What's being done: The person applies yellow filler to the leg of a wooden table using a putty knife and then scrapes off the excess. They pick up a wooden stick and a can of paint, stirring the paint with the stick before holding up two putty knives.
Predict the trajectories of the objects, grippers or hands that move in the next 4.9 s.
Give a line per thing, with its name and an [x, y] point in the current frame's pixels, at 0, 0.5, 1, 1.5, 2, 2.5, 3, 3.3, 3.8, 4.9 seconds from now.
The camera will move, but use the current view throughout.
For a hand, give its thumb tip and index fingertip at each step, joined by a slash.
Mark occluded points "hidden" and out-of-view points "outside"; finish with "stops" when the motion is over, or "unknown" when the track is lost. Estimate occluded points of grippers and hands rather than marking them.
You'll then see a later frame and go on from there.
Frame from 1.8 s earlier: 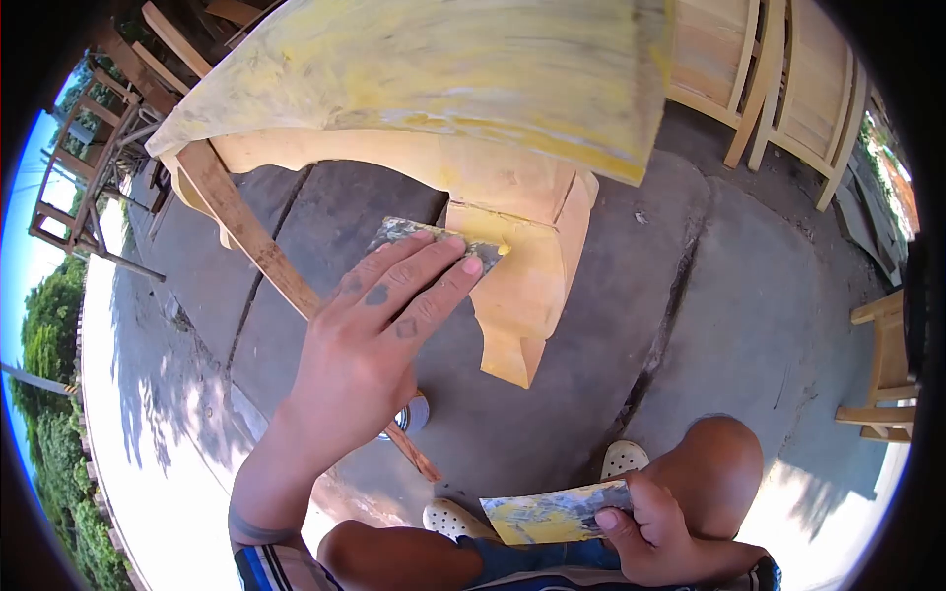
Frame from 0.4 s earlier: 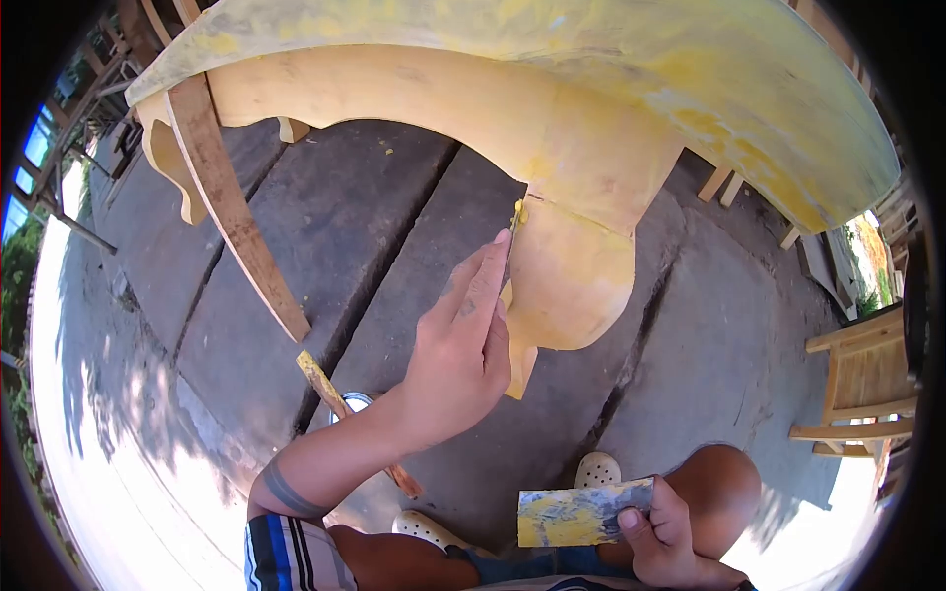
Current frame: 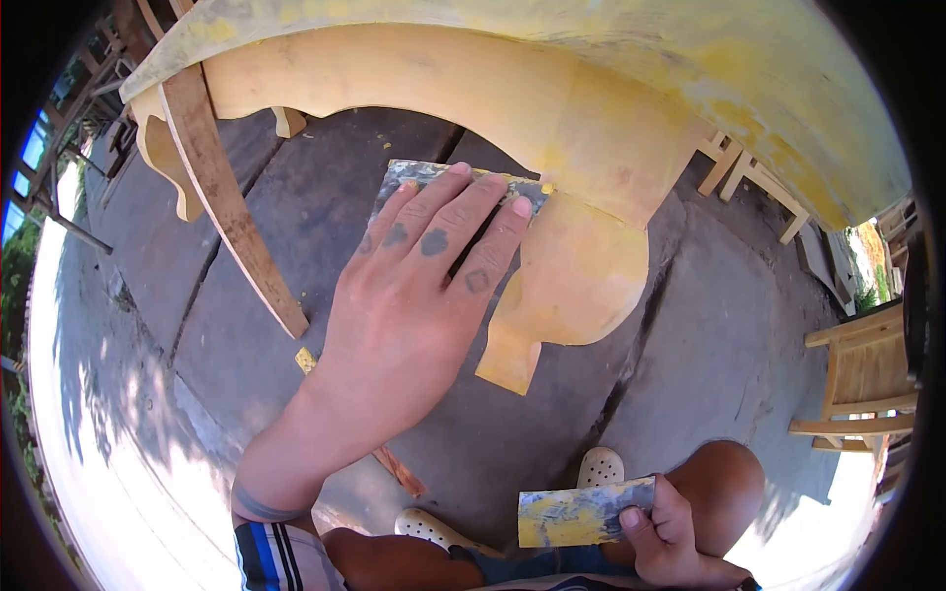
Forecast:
dark metal putty scraper: [451, 207] [466, 233] [457, 282] [443, 172] [479, 275] [483, 349] [487, 324] [422, 243] [480, 319] [523, 241]
metal scraper coated in yellow filler: [584, 514] [573, 504] [569, 521] [562, 529] [569, 519] [583, 520] [566, 527] [543, 549] [561, 540] [569, 540]
left hand: [429, 271]/[512, 205] [500, 312]/[547, 241] [453, 348]/[519, 295] [473, 260]/[538, 225] [514, 336]/[542, 279] [510, 394]/[533, 363] [517, 367]/[540, 335] [443, 316]/[513, 266] [512, 371]/[545, 331] [535, 307]/[589, 251]
right hand: [625, 512]/[608, 491] [615, 498]/[600, 491] [612, 512]/[597, 501] [609, 519]/[592, 506] [607, 509]/[592, 497] [618, 512]/[603, 501] [604, 520]/[587, 509] [583, 546]/[568, 533] [599, 534]/[585, 521] [611, 533]/[598, 522]

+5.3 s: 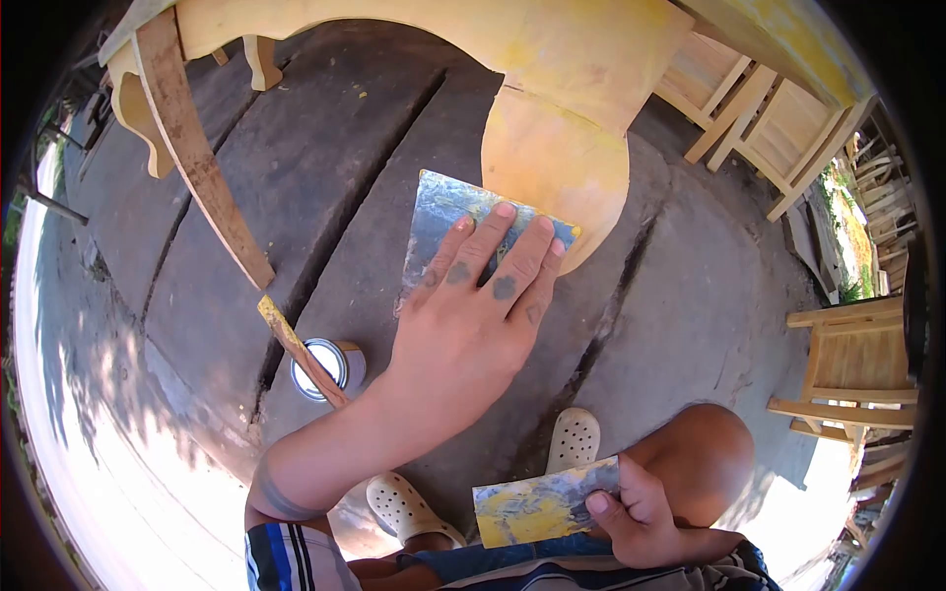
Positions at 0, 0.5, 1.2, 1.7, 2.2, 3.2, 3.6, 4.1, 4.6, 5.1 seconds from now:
dark metal putty scraper: [480, 248] [429, 193] [418, 286] [397, 245] [528, 222] [514, 306] [498, 294] [564, 184] [523, 231] [530, 246]
metal scraper coated in yellow filler: [545, 504] [526, 532] [551, 525] [551, 535] [567, 526] [570, 533] [558, 525] [557, 528] [567, 518] [547, 538]
left hand: [504, 304]/[551, 247] [415, 266]/[518, 195] [411, 316]/[437, 259] [362, 232]/[410, 174] [543, 295]/[601, 231] [509, 366]/[571, 314] [510, 341]/[548, 308] [547, 260]/[620, 175] [547, 297]/[590, 228] [537, 312]/[596, 258]
right hand: [586, 497]/[584, 494] [576, 530]/[559, 513] [595, 520]/[580, 506] [595, 528]/[577, 509] [614, 521]/[594, 502] [624, 519]/[607, 509] [609, 520]/[594, 509] [607, 520]/[590, 509] [617, 510]/[599, 496] [600, 533]/[581, 519]

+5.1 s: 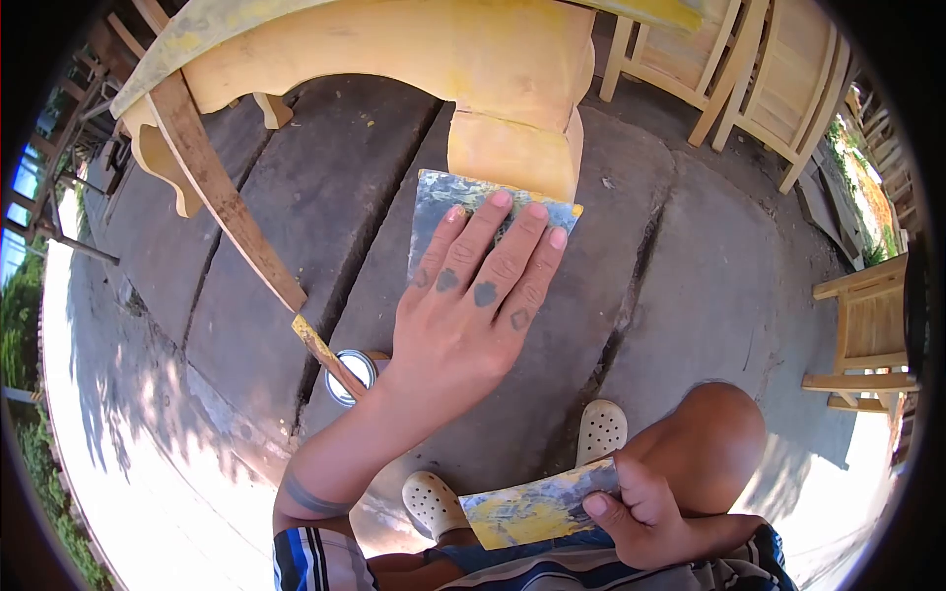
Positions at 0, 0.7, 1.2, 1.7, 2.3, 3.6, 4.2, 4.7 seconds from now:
dark metal putty scraper: [488, 236] [468, 222] [481, 273] [459, 255] [457, 267] [478, 393] [381, 341] [416, 414]
metal scraper coated in yellow filler: [540, 505] [536, 506] [539, 504] [529, 503] [526, 487] [561, 369] [541, 387] [501, 432]
left hand: [505, 291]/[545, 238] [490, 274]/[523, 208] [509, 319]/[529, 278] [484, 306]/[501, 253] [475, 307]/[515, 267] [457, 425]/[487, 388] [358, 332]/[367, 304] [421, 402]/[420, 368]
right hand: [590, 500]/[574, 488] [587, 507]/[575, 491] [586, 507]/[587, 463] [585, 497]/[577, 467] [562, 485]/[557, 472] [605, 387]/[594, 347] [594, 396]/[574, 359] [539, 416]/[516, 396]

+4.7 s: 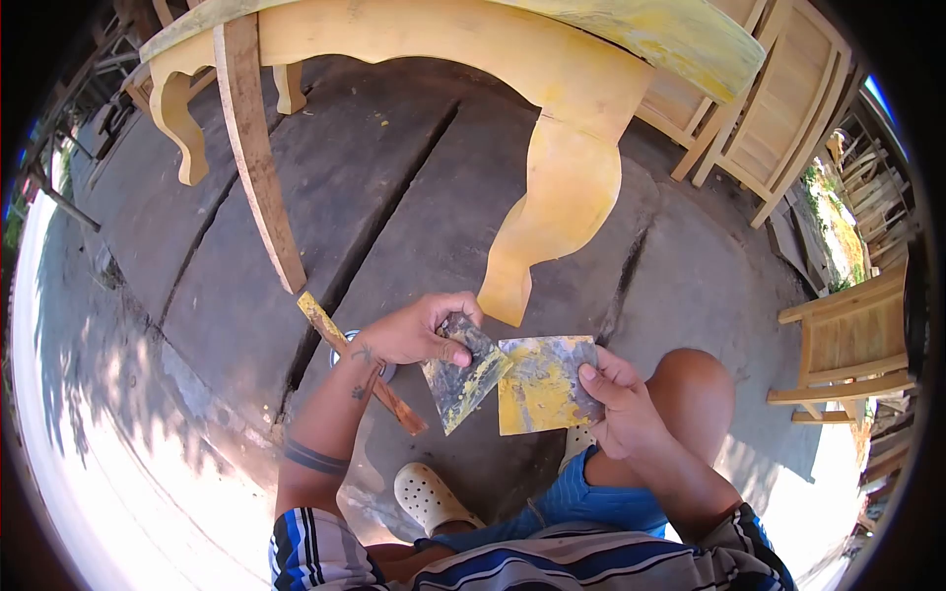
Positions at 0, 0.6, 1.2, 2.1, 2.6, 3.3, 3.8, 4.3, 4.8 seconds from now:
dark metal putty scraper: [464, 372] [394, 265] [326, 350] [216, 358] [281, 415] [272, 368] [374, 343] [705, 284] [737, 324]
metal scraper coated in yellow filler: [548, 384] [553, 369] [488, 327] [172, 326] [239, 406] [225, 355] [296, 313] [704, 286] [705, 293]
wooden stir stick with yellow tip: [358, 365] [358, 365] [358, 365] [358, 365] [358, 365] [365, 370] [603, 372] [661, 236] [582, 234]
small metal can of yellow filler: [361, 359] [361, 359] [361, 359] [361, 359] [361, 359] [374, 390] [605, 397] [658, 259] [583, 257]
round metal can lid: [356, 359] [356, 359] [356, 359] [356, 359] [356, 359] [370, 385] [610, 391] [664, 253] [589, 249]
left hand: [472, 359]/[470, 329] [393, 277]/[390, 252] [320, 326]/[322, 320] [170, 341]/[180, 334] [242, 417]/[245, 412] [227, 367]/[236, 361] [315, 345]/[285, 327] [703, 301]/[711, 287] [732, 318]/[717, 317]
right hand: [583, 366]/[560, 352] [585, 362]/[574, 348] [532, 329]/[519, 314] [364, 367]/[404, 316] [325, 393]/[351, 320] [375, 412]/[363, 352] [633, 406]/[600, 355] [683, 269]/[666, 224] [615, 263]/[583, 222]

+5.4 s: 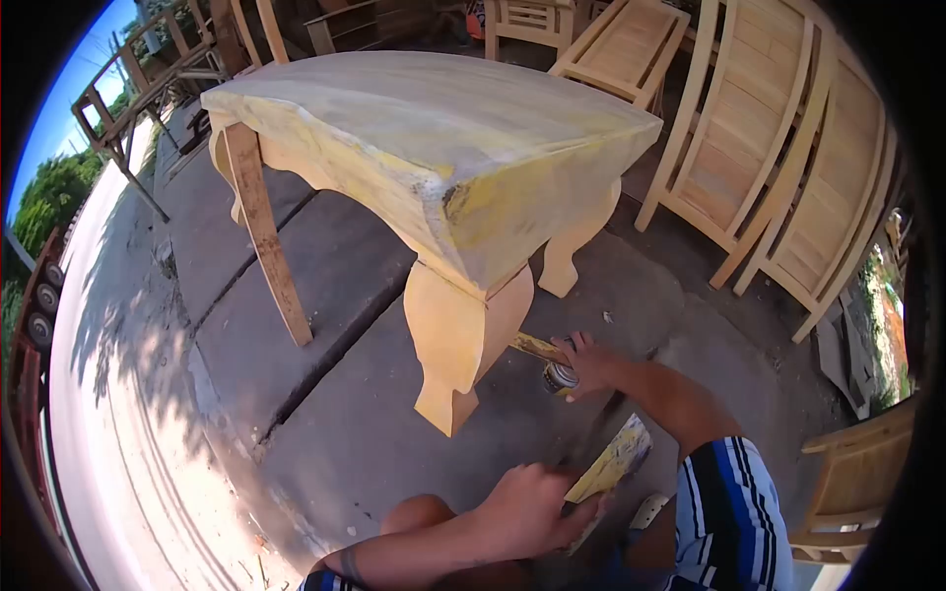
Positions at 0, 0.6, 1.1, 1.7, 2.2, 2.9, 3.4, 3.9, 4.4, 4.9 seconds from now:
dark metal putty scraper: [621, 484] [618, 449] [675, 383] [655, 406] [661, 429] [668, 425] [673, 417] [674, 420] [676, 420] hidden
metal scraper coated in yellow filler: [609, 461] [606, 406] [630, 359] [615, 378] [624, 403] [629, 393] [636, 392] [640, 394] stops
small metal can of yellow filler: [560, 378] [565, 372] [562, 375] [562, 374] [558, 372] [570, 364] stops
round metal can lid: [563, 372] [566, 370] [563, 373] [561, 372] [558, 370] [568, 358] [570, 355] [572, 355] [575, 355] [569, 361]
left hand: [599, 504]/[586, 498] [616, 431]/[607, 424] [651, 370]/[639, 376] [636, 391]/[628, 394] [645, 418]/[636, 416] [654, 408]/[641, 407] [662, 409]/[654, 402] [664, 412]/[654, 409] stops
right hand: [573, 402]/[555, 343] [574, 389]/[564, 339] [581, 379]/[559, 338] [578, 380]/[556, 339] [570, 380]/[553, 340] [565, 363]/[551, 327] [576, 362]/[550, 328] [580, 364]/[551, 332] [586, 366]/[556, 336] [578, 371]/[546, 343]

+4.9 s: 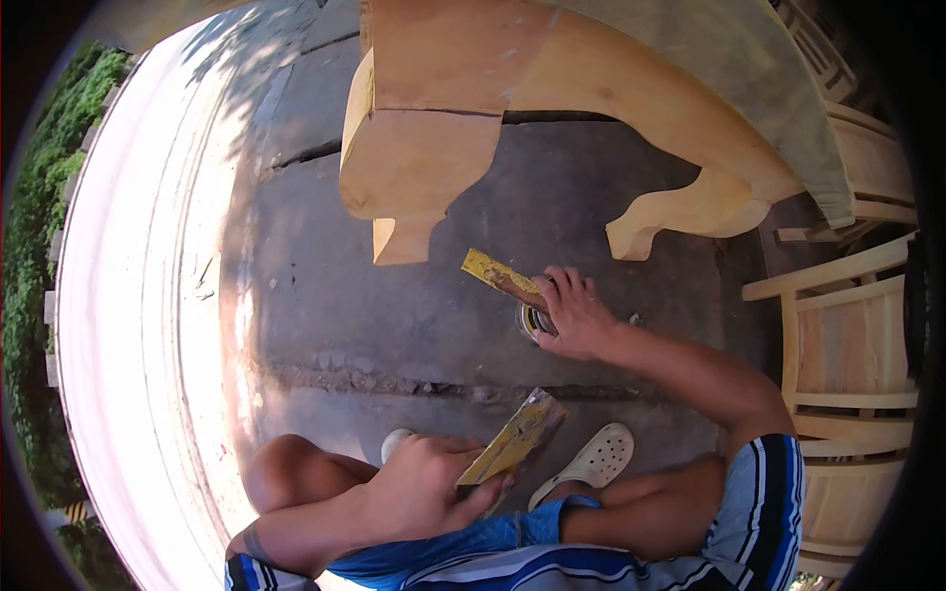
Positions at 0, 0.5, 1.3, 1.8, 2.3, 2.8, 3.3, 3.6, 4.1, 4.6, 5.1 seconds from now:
dark metal putty scraper: hidden hidden hidden [481, 508] hidden hidden hidden hidden [530, 474] [519, 462] [508, 470]
metal scraper coated in yellow filler: [513, 439] [512, 434] [517, 452] [497, 441] [518, 425] [530, 422] [521, 424] [522, 422] [528, 424] [519, 406] [509, 412]
wooden stir stick with yellow tip: [542, 300] [574, 296] [855, 324] [669, 344] [649, 351] [639, 359] [636, 355] [641, 363] [650, 367] [632, 316] [565, 316]
round metal can lid: [548, 318] [580, 318] [829, 372] [665, 361] [644, 369] [633, 372] [630, 367] [636, 367] [637, 363] [620, 325] [558, 306]
left hand: [500, 488]/[508, 470] [495, 487]/[500, 469] [493, 508]/[498, 486] [484, 488]/[486, 474] [510, 473]/[509, 454] [522, 467]/[521, 444] [515, 466]/[509, 451] [517, 463]/[516, 447] [523, 461]/[526, 448] [514, 444]/[512, 434] [504, 452]/[505, 441]
right hand: [540, 334]/[540, 277] [576, 335]/[575, 277] [784, 415]/[844, 271] [658, 374]/[671, 322] [636, 379]/[653, 334] [626, 384]/[644, 342] [621, 378]/[641, 335] [633, 364]/[620, 339] [664, 342]/[635, 328] [641, 304]/[611, 289] [527, 333]/[533, 290]

